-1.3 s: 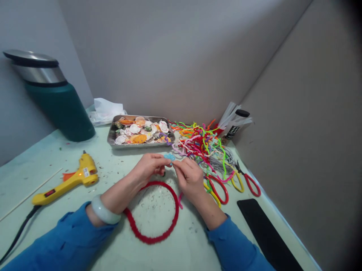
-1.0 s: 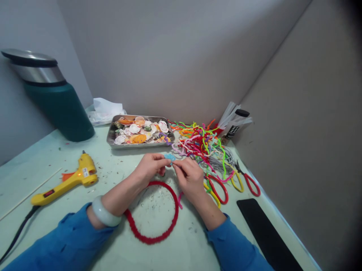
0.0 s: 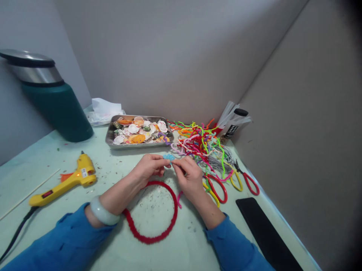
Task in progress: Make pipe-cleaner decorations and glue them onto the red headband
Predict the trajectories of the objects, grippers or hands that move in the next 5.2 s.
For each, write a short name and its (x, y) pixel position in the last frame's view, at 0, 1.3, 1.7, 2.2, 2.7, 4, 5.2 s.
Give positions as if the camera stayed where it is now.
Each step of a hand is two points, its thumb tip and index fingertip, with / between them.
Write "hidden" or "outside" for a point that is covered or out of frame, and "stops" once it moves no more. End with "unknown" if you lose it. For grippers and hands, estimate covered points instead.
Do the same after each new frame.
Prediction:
right hand: (176, 165)/(171, 163) (178, 164)/(174, 164) (178, 164)/(174, 163) (176, 165)/(173, 163) (177, 164)/(171, 164) (178, 163)/(176, 164) (180, 162)/(179, 164)

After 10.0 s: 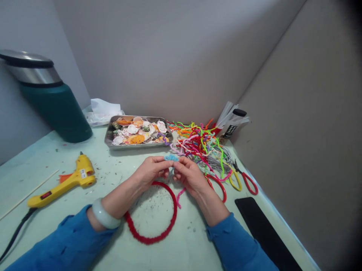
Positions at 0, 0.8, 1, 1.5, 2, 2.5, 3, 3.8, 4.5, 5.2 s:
right hand: (174, 163)/(176, 165) (174, 161)/(176, 166) (175, 162)/(176, 167) (175, 162)/(176, 166) (175, 162)/(176, 164) (175, 162)/(176, 164) (176, 161)/(177, 164) (169, 165)/(169, 169) (173, 164)/(174, 166) (177, 159)/(178, 162)

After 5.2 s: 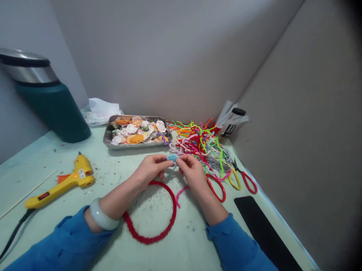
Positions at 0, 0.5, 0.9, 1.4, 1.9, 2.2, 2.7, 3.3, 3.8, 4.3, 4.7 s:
left hand: (175, 162)/(175, 164) (173, 159)/(172, 166) (173, 160)/(172, 167) (172, 157)/(169, 158) (173, 159)/(170, 164) (173, 160)/(169, 164) (174, 160)/(169, 164) (174, 161)/(172, 166) stops

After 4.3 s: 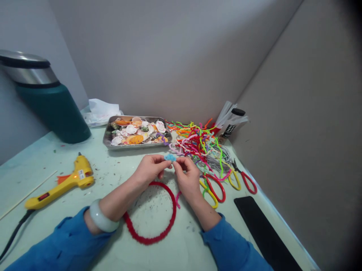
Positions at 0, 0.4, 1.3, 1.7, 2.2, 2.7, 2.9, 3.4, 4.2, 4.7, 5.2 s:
right hand: (176, 162)/(174, 163) (175, 162)/(176, 164) (174, 162)/(174, 164) (168, 165)/(169, 168) (171, 167)/(170, 170) (173, 161)/(176, 162) (174, 163)/(177, 164) (174, 161)/(176, 163) (173, 163)/(176, 163) (173, 164)/(175, 164) (173, 162)/(175, 161)

